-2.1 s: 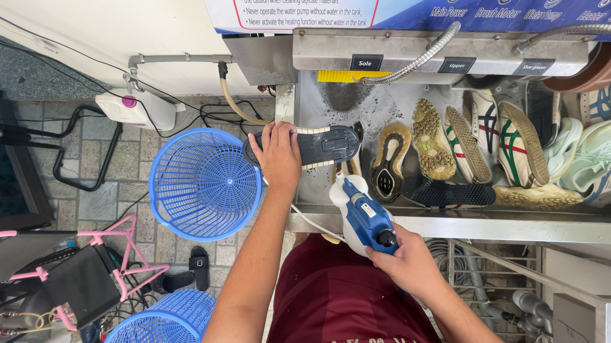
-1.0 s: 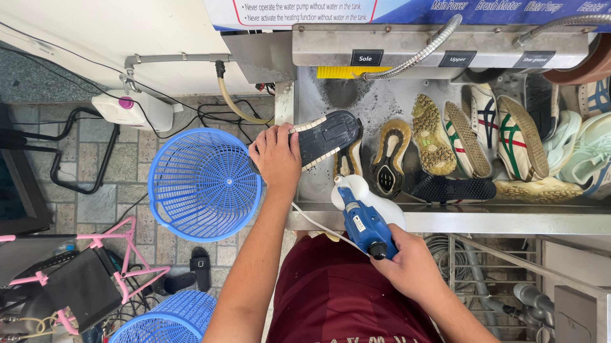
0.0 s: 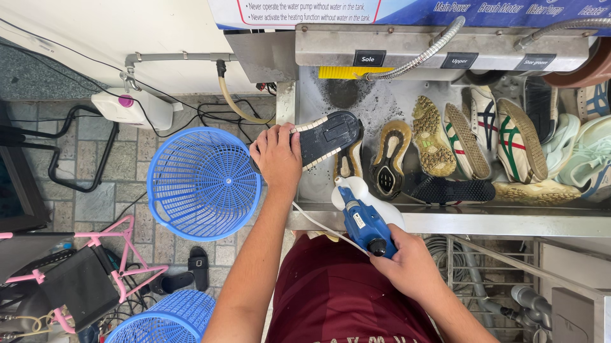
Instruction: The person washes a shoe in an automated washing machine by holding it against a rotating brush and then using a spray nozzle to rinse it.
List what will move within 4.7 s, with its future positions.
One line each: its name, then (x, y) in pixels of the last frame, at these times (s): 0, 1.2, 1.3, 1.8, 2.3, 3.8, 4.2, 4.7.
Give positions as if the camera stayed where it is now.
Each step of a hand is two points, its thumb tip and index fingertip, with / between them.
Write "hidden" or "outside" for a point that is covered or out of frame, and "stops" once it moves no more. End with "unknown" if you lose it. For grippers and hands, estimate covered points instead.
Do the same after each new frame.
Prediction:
blue and white spray gun: (365, 217) (361, 214) (362, 214) (361, 214) (362, 212) (375, 195) stops
right hand: (373, 257)/(380, 247) (369, 254)/(379, 243) (370, 254)/(379, 242) (369, 252)/(376, 240) (369, 250)/(376, 238) (374, 232)/(377, 228) stops

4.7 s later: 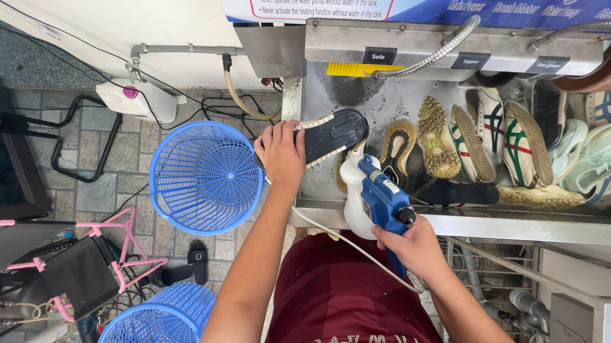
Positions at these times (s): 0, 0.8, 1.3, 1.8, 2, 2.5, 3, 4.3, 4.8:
blue and white spray gun: (379, 194) (372, 219) (369, 235) (367, 223) (373, 218) (371, 215) (366, 214) (359, 208) (356, 207)
left hand: (302, 132)/(295, 122) (301, 173)/(283, 119) (301, 173)/(282, 122) (297, 174)/(281, 123) stops
right hand: (376, 230)/(377, 226) (375, 254)/(376, 232) (368, 266)/(369, 249) (368, 260)/(369, 248) (375, 258)/(379, 251) (374, 254)/(379, 248) (369, 252)/(374, 245) (362, 247)/(367, 241) (359, 244)/(364, 238)

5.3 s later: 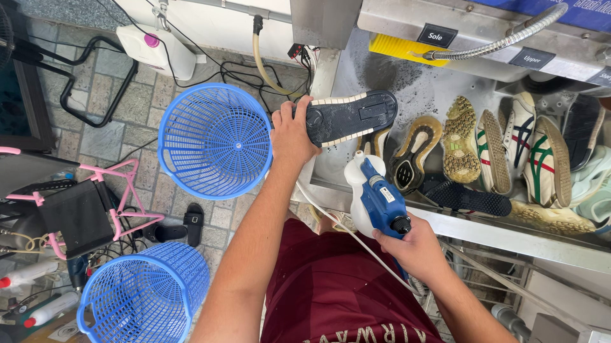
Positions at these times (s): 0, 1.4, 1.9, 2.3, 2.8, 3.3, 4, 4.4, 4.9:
blue and white spray gun: (379, 196) (381, 191) (381, 189) (379, 187) stops
right hand: (375, 235)/(381, 231) (378, 228)/(382, 224) (376, 228)/(381, 224) (374, 226)/(378, 222) stops

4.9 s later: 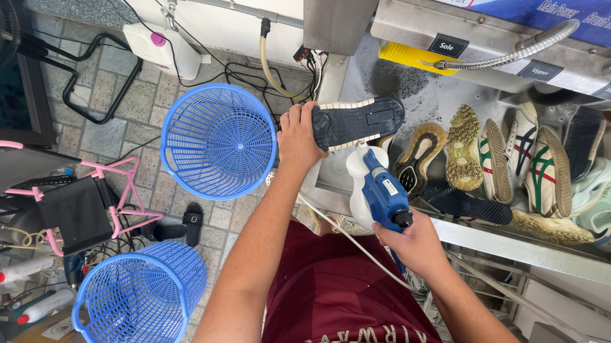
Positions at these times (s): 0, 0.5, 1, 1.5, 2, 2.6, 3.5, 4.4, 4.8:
blue and white spray gun: (380, 191) (378, 191) (377, 193) (378, 197) (374, 202) (360, 215) (350, 214) (351, 217) (355, 219)
right hand: (376, 228)/(380, 224) (373, 229)/(378, 224) (373, 231)/(377, 226) (376, 236)/(381, 232) (369, 239)/(375, 236) (343, 251)/(348, 251) (333, 248)/(338, 245) (334, 247)/(341, 245) (337, 251)/(343, 252)

